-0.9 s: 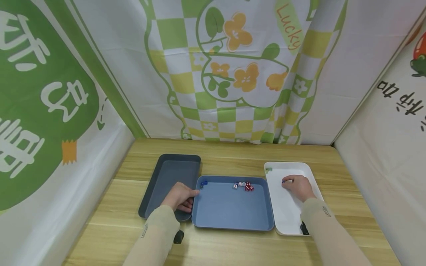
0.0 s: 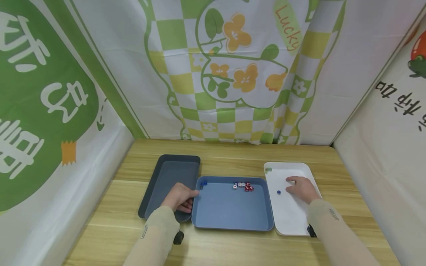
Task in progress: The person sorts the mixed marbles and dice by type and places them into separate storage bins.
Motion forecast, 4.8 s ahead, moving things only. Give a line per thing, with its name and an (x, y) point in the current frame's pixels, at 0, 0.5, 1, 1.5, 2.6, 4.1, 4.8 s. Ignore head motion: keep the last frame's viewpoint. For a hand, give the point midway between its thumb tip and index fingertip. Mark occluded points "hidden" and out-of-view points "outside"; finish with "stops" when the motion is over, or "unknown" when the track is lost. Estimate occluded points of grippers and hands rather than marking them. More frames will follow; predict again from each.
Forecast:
left hand: (192, 194) (192, 194) (192, 193) (193, 191) (210, 187) (225, 185) (230, 185)
right hand: (279, 183) (280, 181) (280, 176) (271, 195) (265, 210) stops

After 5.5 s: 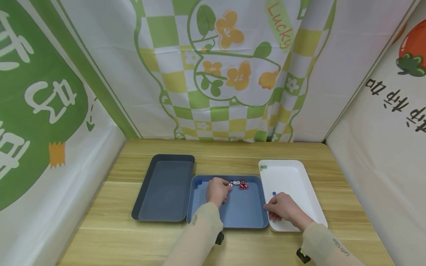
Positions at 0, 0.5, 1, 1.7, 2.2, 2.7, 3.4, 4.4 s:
white die: (230, 185) (230, 185) (228, 183) (202, 167) (188, 164) (183, 166) (182, 170) (185, 173)
left hand: (225, 184) (225, 184) (223, 182) (199, 166) (184, 163) (180, 165) (179, 169) (182, 173)

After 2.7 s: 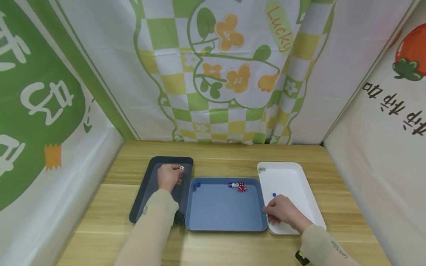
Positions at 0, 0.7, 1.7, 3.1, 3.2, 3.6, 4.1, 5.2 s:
left hand: (178, 167) (177, 171) (180, 175) (197, 160) (202, 162) (214, 169) (221, 179) (225, 186)

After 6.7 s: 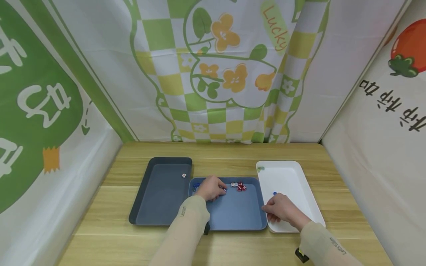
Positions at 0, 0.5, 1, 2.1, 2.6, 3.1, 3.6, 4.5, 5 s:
blue die: (225, 191) (223, 189) (221, 183) (192, 171) (187, 173) (181, 175) (180, 177) (181, 180) (182, 181)
left hand: (221, 190) (219, 190) (216, 184) (189, 170) (183, 172) (178, 174) (176, 177) (177, 180) (178, 180)

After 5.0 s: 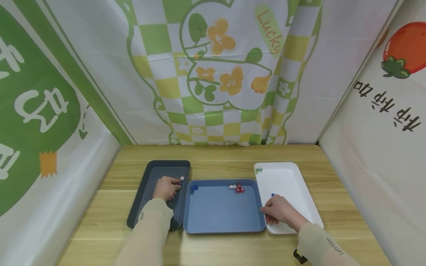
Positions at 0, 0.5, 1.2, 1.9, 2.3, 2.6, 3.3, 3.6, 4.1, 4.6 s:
left hand: (176, 183) (176, 182) (182, 171) (202, 169) (211, 173) (215, 176) (224, 182) (224, 185) (225, 187) (224, 189)

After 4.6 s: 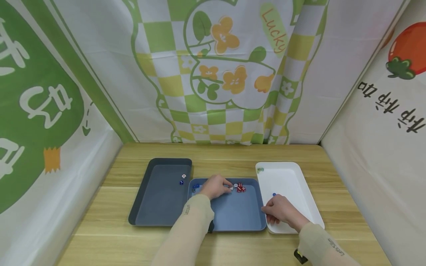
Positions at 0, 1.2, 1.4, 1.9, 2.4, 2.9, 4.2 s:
white die: (231, 188) (229, 189) (229, 189) (226, 188) (220, 181) (204, 175) (176, 177)
left hand: (226, 188) (224, 189) (224, 189) (221, 188) (216, 182) (200, 174) (172, 177)

